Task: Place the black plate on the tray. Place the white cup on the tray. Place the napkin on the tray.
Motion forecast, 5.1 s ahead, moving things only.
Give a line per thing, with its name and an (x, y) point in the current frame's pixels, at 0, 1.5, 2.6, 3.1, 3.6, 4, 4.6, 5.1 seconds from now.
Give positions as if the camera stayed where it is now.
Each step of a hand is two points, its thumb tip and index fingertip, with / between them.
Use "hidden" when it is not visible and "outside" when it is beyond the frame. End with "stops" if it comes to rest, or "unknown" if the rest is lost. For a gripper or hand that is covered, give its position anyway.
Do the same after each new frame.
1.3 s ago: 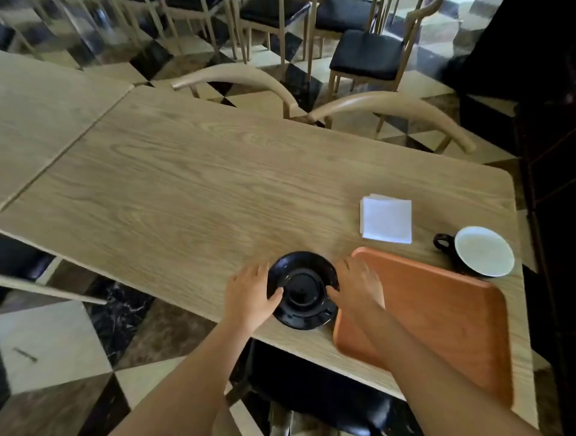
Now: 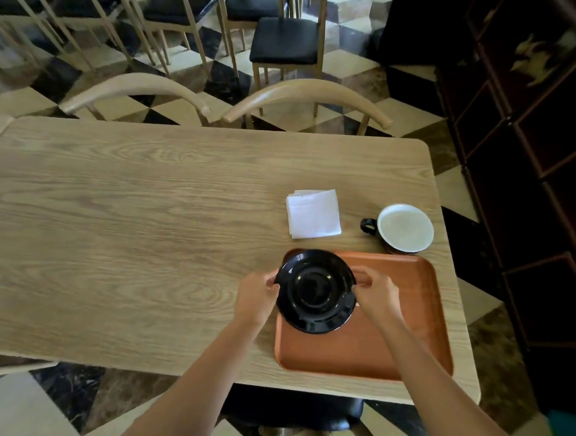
white cup with black outside: (404, 229) (404, 229) (417, 274) (418, 270) stops
left hand: (273, 286)/(289, 266) (378, 255)/(388, 227) (397, 301)/(391, 279) (400, 295)/(391, 271) (328, 250)/(333, 227) (299, 231)/(304, 209) (296, 215)/(292, 221) (309, 203)/(312, 208)
right hand: (354, 289)/(342, 271) (414, 256)/(411, 228) (431, 312)/(434, 297) (433, 307)/(436, 290) (404, 250)/(405, 226) (333, 226)/(327, 198) (329, 229)/(324, 207) (336, 212)/(335, 199)

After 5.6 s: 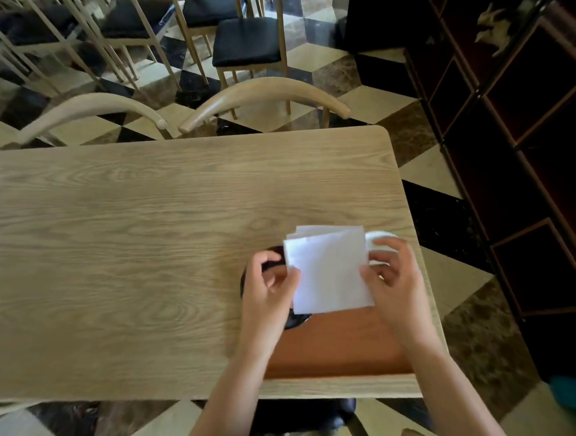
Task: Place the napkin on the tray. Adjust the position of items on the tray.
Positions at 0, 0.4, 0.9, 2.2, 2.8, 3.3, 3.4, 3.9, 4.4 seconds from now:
black saucer plate: (279, 287) (279, 287) (279, 287) (283, 288) (284, 311) stops
white cup with black outside: (378, 247) (378, 247) (378, 247) (378, 247) (378, 247) (378, 247) (378, 247) (379, 259) (370, 266)
white folded napkin: (328, 269) (373, 332) (374, 336) (379, 340) stops
left hand: (298, 271)/(286, 260) (353, 355)/(357, 331) (356, 360)/(363, 332) (285, 352)/(278, 318) (283, 384)/(279, 346) (288, 373)/(280, 341) (303, 347)/(295, 321) (364, 270)/(352, 246) (348, 275)/(346, 252)
right hand: (361, 265)/(369, 244) (404, 343)/(392, 328) (410, 354)/(397, 330) (316, 335)/(305, 303) (316, 373)/(308, 338) (318, 366)/(310, 340) (336, 343)/(331, 322) (401, 269)/(408, 239) (401, 272)/(394, 243)

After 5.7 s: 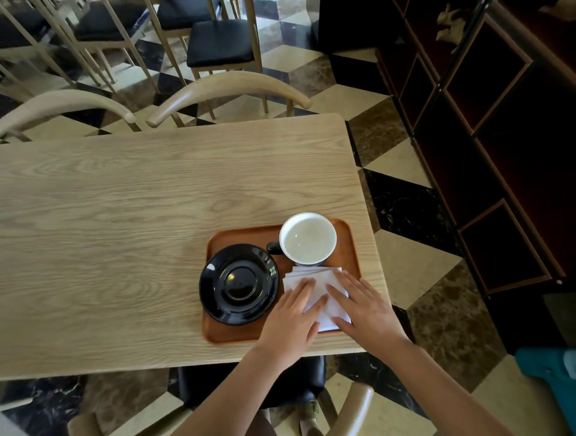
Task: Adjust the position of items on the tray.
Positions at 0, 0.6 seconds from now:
right hand: (337, 329)/(331, 292) (324, 311)/(321, 279)

